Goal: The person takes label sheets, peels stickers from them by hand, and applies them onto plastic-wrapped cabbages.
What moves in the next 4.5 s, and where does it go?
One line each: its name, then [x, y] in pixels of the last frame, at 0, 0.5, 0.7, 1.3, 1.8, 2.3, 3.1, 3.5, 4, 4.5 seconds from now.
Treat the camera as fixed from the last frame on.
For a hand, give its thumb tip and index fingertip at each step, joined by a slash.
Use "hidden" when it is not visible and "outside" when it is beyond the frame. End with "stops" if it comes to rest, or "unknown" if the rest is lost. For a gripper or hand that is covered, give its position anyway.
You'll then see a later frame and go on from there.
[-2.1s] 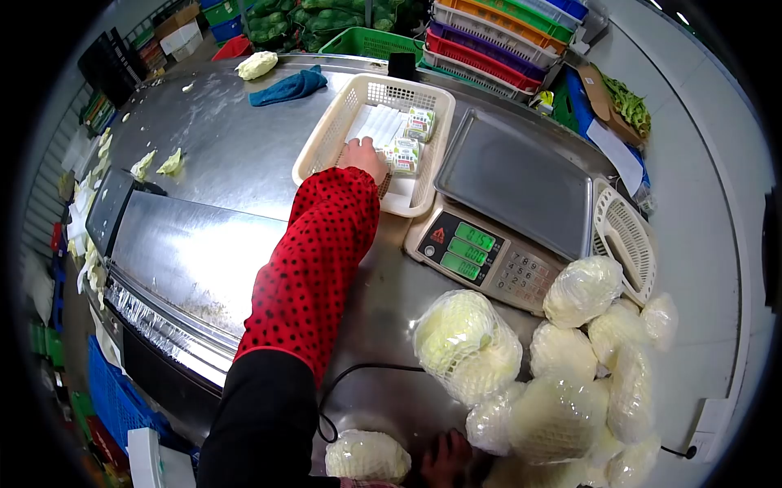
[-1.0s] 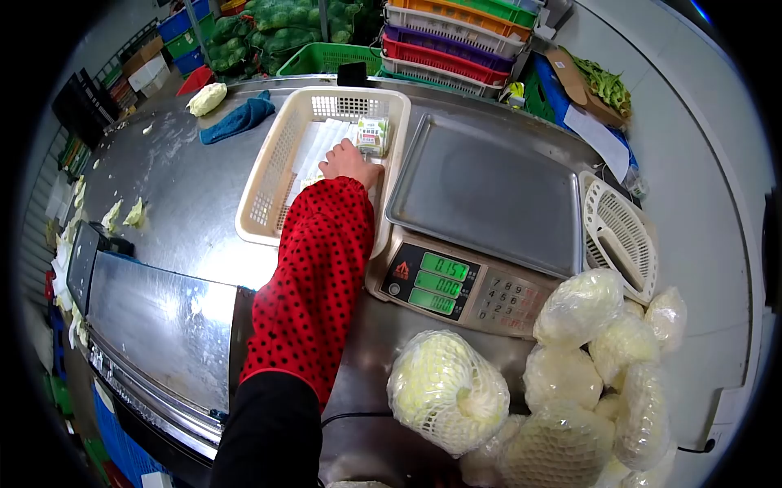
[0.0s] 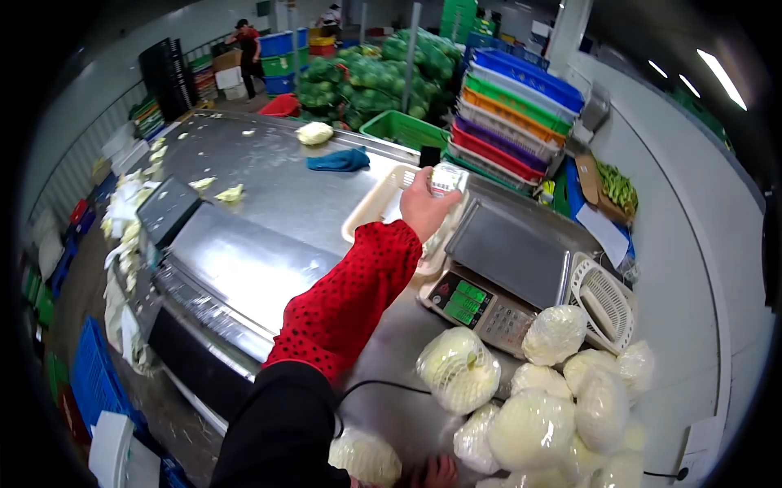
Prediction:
strip of sticker labels: [447, 181] outside outside outside outside outside outside outside [314, 477] [314, 464]
wrapped cabbage: [458, 368] [458, 368] [458, 368] [458, 368] [458, 368] [458, 368] [458, 368] [458, 368] [453, 368] [358, 351]
printed sticker: hidden hidden hidden hidden hidden hidden outside [351, 479] stops
left hand: [459, 194]/[433, 172] outside outside outside outside outside outside outside [304, 486]/[313, 486] [303, 469]/[307, 475]
right hand: [414, 469]/[434, 455] outside outside outside outside outside outside outside [476, 357]/[499, 352] [343, 369]/[354, 340]

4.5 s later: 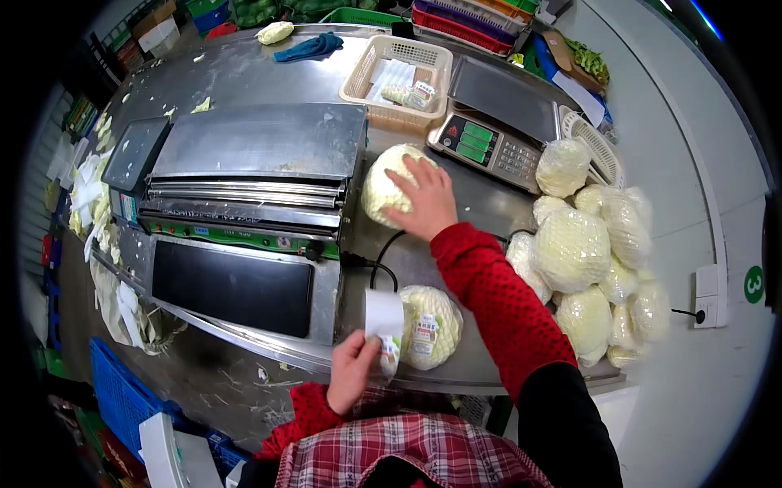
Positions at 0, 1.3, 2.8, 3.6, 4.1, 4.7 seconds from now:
strip of sticker labels: [384, 332] [381, 368] [399, 333] [449, 364] [490, 367] [468, 380]
wrapped cabbage: [397, 185] [454, 158] [398, 185] stops
wrapped cabbage: [571, 249] [571, 249] [571, 249] [570, 249] [549, 261] [464, 184]
wrapped cabbage: [525, 262] [525, 262] [525, 262] [525, 262] [525, 262] [467, 257]
wrapped cabbage: [626, 229] [626, 229] [626, 229] [626, 229] [626, 229] [556, 199]
left hand: [377, 339]/[382, 346] [375, 357]/[375, 363] [396, 350]/[392, 349] [440, 378]/[441, 371] [475, 385]/[469, 378] [446, 395]/[451, 388]
right hand: [387, 208]/[393, 173] [484, 148]/[488, 140] [389, 182]/[400, 157] [548, 263]/[566, 239] [542, 261]/[545, 208] [491, 176]/[493, 183]

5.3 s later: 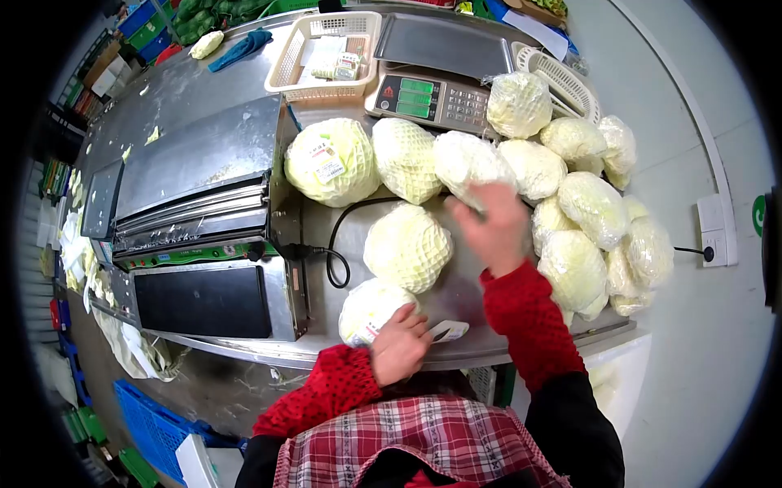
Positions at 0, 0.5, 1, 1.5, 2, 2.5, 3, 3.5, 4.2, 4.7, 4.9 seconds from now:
strip of sticker labels: [447, 331] [440, 334] [444, 351] [406, 353] [386, 349] [454, 351] [399, 327] [404, 342] [447, 339] [436, 330] [425, 334]
wrapped cabbage: [472, 167] [484, 212] [486, 248] stops
wrapped cabbage: [571, 268] [571, 268] [571, 268] [571, 268] [571, 268] [571, 268] [571, 268] [571, 268] [562, 264] [572, 299] [521, 333]
printed sticker: hidden hidden hidden [424, 309] [412, 248] stops
printed sticker: hidden hidden hidden hidden hidden [520, 251] [504, 256] stops
left hand: [425, 347]/[427, 337] [416, 347]/[414, 343] [438, 364]/[440, 357] [404, 370]/[401, 365] [385, 365]/[385, 356] [455, 366]/[453, 355] [405, 340]/[396, 323] [409, 342]/[411, 334] [445, 347]/[446, 338] [433, 343]/[431, 331] [424, 342]/[428, 331]
right hand: [444, 219]/[471, 178] [521, 211]/[515, 200] [482, 325]/[483, 302] [440, 287]/[437, 280] [403, 334]/[399, 304] [527, 243]/[535, 229] [422, 311]/[414, 292] [431, 133]/[436, 128] [593, 263]/[592, 280] [603, 312]/[612, 304] [551, 348]/[567, 324]

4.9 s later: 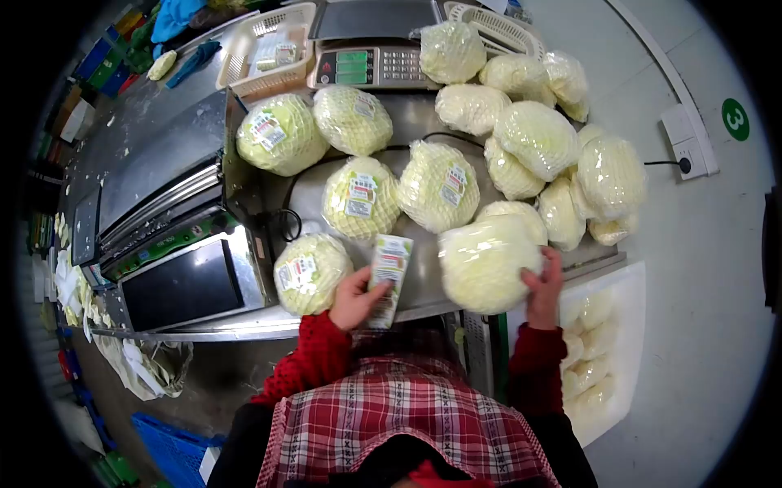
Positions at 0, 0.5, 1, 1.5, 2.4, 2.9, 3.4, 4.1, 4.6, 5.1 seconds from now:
strip of sticker labels: [387, 278] [366, 312] [368, 327] [363, 350] [443, 321] [467, 283] [406, 287] [314, 313] [313, 337] [292, 321]
wrapped cabbage: [489, 262] [398, 275] stops
wrapped cabbage: [535, 138] [535, 138] [535, 138] [535, 138] [535, 138] [535, 142] [452, 94] [291, 205] stops
printed sticker: hidden hidden hidden [430, 263] [412, 262] stops
printed sticker: hidden hidden hidden hidden hidden hidden hidden hidden [310, 308] [268, 210]
left hand: [387, 286]/[391, 275] [359, 330]/[361, 320] [366, 338]/[365, 318] [364, 363]/[366, 348] [442, 345]/[444, 335] [470, 308]/[469, 293] [416, 313]/[414, 293] [311, 327]/[305, 315] [317, 323]/[311, 316] [301, 330]/[295, 316]
right hand: [523, 272]/[538, 247] [428, 252]/[424, 240] [388, 323]/[382, 309] [442, 248]/[448, 242] [536, 231]/[542, 221] [527, 174]/[525, 125] [488, 111]/[470, 46] [298, 287]/[276, 264] [302, 310]/[295, 299] [263, 229]/[251, 178]

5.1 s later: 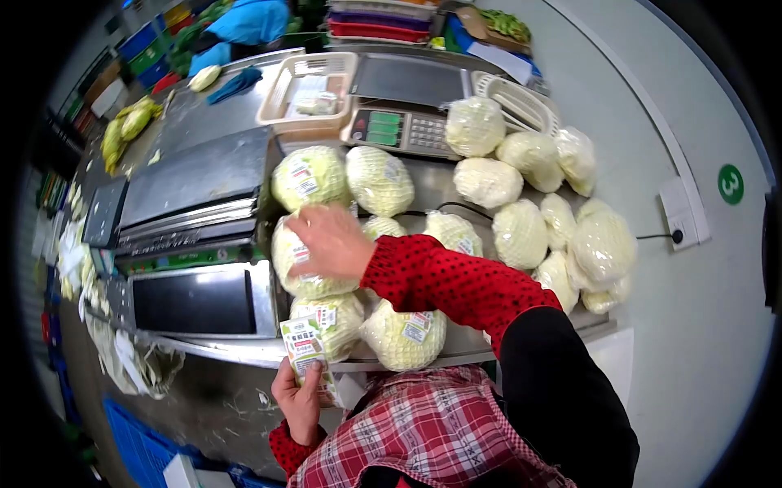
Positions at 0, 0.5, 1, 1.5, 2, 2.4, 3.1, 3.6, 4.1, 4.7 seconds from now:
strip of sticker labels: [308, 354] [452, 311] [462, 330] [481, 317] [520, 304] [531, 338] [510, 308] [443, 292] [519, 323] [508, 319]
wrapped cabbage: [602, 248] [602, 248] [602, 248] [602, 248] [602, 248] [602, 248] [595, 248] [423, 179] [429, 183] [429, 183]
printed sticker: hidden [463, 284] [534, 230] stops
printed sticker: hidden hidden hidden hidden hidden [595, 232] [439, 168] stops
left hand: [315, 363]/[311, 350] [430, 336]/[424, 338] [463, 348]/[461, 343] [463, 351]/[480, 325] [518, 317]/[515, 312] [531, 343]/[522, 346] [510, 317]/[504, 321] [445, 306]/[443, 287] [510, 329]/[507, 323] [513, 335]/[509, 327]
right hand: [295, 271]/[291, 224] [479, 260]/[474, 256] [537, 221]/[546, 219] [506, 290]/[496, 271] [535, 316]/[531, 299] [646, 221]/[644, 216] [609, 244]/[621, 223] [451, 162]/[456, 171] [532, 318]/[530, 307] [612, 250]/[622, 258]

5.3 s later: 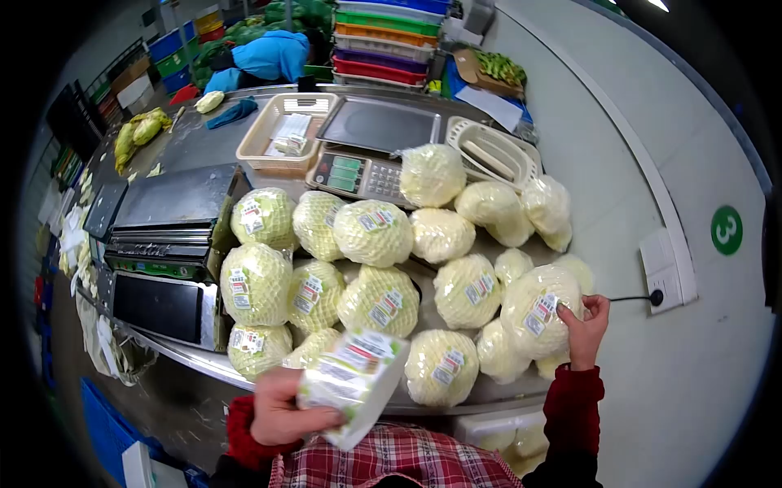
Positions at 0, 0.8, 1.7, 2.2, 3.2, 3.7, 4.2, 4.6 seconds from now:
strip of sticker labels: [357, 381] [272, 298] [364, 313] [359, 309] [371, 319] [350, 317] [335, 294] [340, 308]
wrapped cabbage: [541, 310] [335, 168] stops
wrapped cabbage: [431, 174] [431, 174] [431, 174] [431, 174] [428, 173] [414, 183] [394, 169] [394, 169]
printed sticker: hidden hidden [403, 240] [433, 224] hidden hidden [417, 208] [417, 208]
left hand: [344, 410]/[349, 389] [273, 314]/[276, 302] [362, 325]/[359, 327] [358, 327]/[357, 327] [370, 340]/[371, 331] [351, 334]/[354, 325] [334, 317]/[337, 305] [350, 304]/[345, 305]
right hand: [562, 306]/[587, 294] [360, 154]/[373, 153] [419, 226]/[419, 224] [440, 212]/[448, 202] [416, 137]/[434, 144] [411, 173]/[428, 144] [354, 252]/[351, 241] [363, 286]/[358, 280]

